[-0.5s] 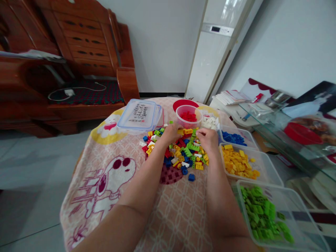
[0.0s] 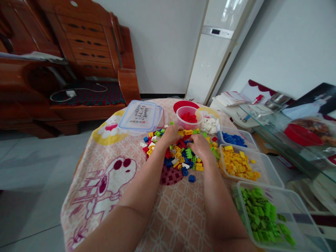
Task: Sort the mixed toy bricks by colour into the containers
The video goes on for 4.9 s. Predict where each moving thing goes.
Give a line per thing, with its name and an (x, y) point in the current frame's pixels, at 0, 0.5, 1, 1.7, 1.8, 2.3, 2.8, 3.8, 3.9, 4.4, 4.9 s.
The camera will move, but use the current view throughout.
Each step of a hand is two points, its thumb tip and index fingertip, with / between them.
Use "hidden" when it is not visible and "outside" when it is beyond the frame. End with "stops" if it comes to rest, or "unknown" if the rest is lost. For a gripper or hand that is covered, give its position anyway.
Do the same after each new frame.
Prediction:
small blue brick: hidden (209, 134) (229, 132) hidden hidden hidden hidden hidden hidden hidden hidden
small blue brick: hidden hidden hidden hidden hidden (195, 137) (217, 129) hidden hidden hidden hidden
left hand: (181, 137)/(184, 132) (181, 135)/(185, 131) (188, 139)/(191, 141) (187, 140)/(189, 142) (187, 140)/(189, 142) (190, 137)/(194, 136) (186, 136)/(190, 134) (183, 141)/(187, 140) stops
right hand: (189, 144)/(189, 143) (208, 135)/(205, 134) (225, 132)/(224, 128) (214, 132)/(211, 131) (211, 133)/(208, 132) (198, 137)/(196, 139) (221, 129)/(221, 127) (194, 151)/(189, 151) (194, 147)/(190, 147) (230, 133)/(230, 128) (226, 135)/(229, 127)

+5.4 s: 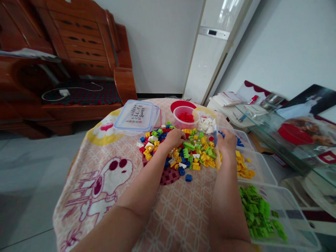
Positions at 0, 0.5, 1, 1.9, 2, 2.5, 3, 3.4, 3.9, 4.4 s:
small blue brick: hidden hidden hidden hidden hidden hidden (194, 138) (221, 130) hidden hidden
left hand: (181, 141)/(185, 140) (181, 138)/(184, 138) (181, 134)/(183, 134) stops
right hand: (218, 134)/(219, 130) (190, 146)/(192, 149) (183, 153)/(185, 152) (186, 154)/(185, 151) (186, 154)/(184, 149) (192, 145)/(189, 146) (193, 141)/(190, 140) (219, 130)/(221, 127) (212, 128)/(210, 127) (184, 141)/(183, 143)

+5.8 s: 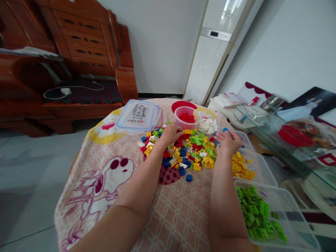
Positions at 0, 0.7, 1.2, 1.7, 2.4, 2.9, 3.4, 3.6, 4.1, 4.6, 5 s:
small blue brick: hidden hidden hidden hidden hidden hidden (203, 136) (219, 131) hidden hidden hidden
left hand: (181, 133)/(182, 134) (181, 133)/(183, 135) (181, 133)/(182, 134) (181, 133)/(182, 134) (181, 133)/(183, 134) (181, 133)/(182, 134) (181, 133)/(182, 134) (181, 133)/(182, 134) (181, 133)/(182, 134) (175, 129)/(177, 130) (175, 129)/(176, 130)
right hand: (225, 131)/(226, 129) (184, 149)/(184, 150) (186, 148)/(185, 151) (226, 132)/(228, 129) (185, 148)/(184, 148) (184, 154)/(184, 157) (202, 138)/(201, 137) (219, 133)/(219, 132) (197, 137)/(195, 140) (165, 164)/(163, 166) (186, 143)/(182, 144)

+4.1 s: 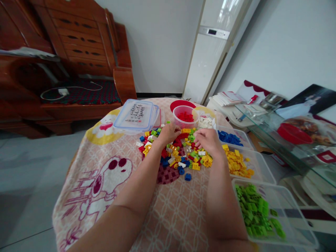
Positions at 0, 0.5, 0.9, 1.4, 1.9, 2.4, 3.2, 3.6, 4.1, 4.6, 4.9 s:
small white brick: hidden hidden hidden hidden hidden hidden hidden hidden hidden (192, 137) (206, 125)
left hand: (179, 132)/(181, 133) (173, 129)/(175, 130) (173, 128)/(175, 129) (172, 128)/(174, 128) (174, 129)/(176, 130) (179, 130)/(181, 131) stops
right hand: (195, 136)/(193, 139) (163, 164)/(162, 165) (184, 142)/(180, 144) (178, 181)/(176, 187) (199, 140)/(194, 137) (206, 152)/(204, 153) (204, 133)/(205, 133) (212, 126)/(215, 124) (188, 141)/(187, 143) (190, 136)/(190, 139) (206, 128)/(209, 123)

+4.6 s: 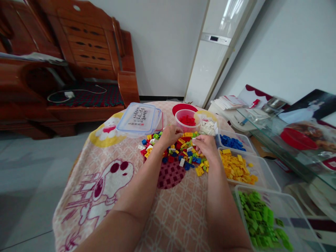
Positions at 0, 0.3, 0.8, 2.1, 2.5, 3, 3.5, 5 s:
small white brick: (194, 141) (209, 130) hidden hidden hidden hidden hidden hidden
small white brick: hidden hidden hidden hidden (200, 143) (216, 130) hidden hidden
left hand: (181, 134)/(183, 135) (181, 134)/(183, 135) (169, 125)/(172, 125) stops
right hand: (192, 140)/(193, 143) (208, 132)/(211, 127) (197, 141)/(195, 141) (189, 149)/(190, 152) (200, 142)/(199, 143) (214, 134)/(212, 132) (189, 150)/(188, 148) (201, 143)/(198, 145)

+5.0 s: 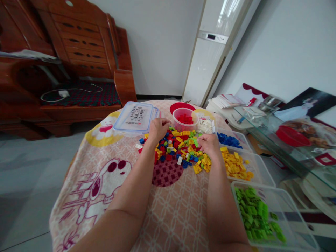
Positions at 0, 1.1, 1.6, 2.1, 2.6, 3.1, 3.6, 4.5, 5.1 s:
white rectangular brick: (180, 160) (180, 160) (180, 160) (188, 148) (196, 137) (200, 139) hidden hidden hidden
right hand: (198, 141)/(196, 143) (199, 140)/(197, 139) (202, 140)/(200, 140) (183, 153)/(180, 150) (194, 136)/(194, 141) (201, 136)/(201, 135) (202, 137)/(200, 136) (182, 150)/(183, 147) (198, 135)/(199, 132)

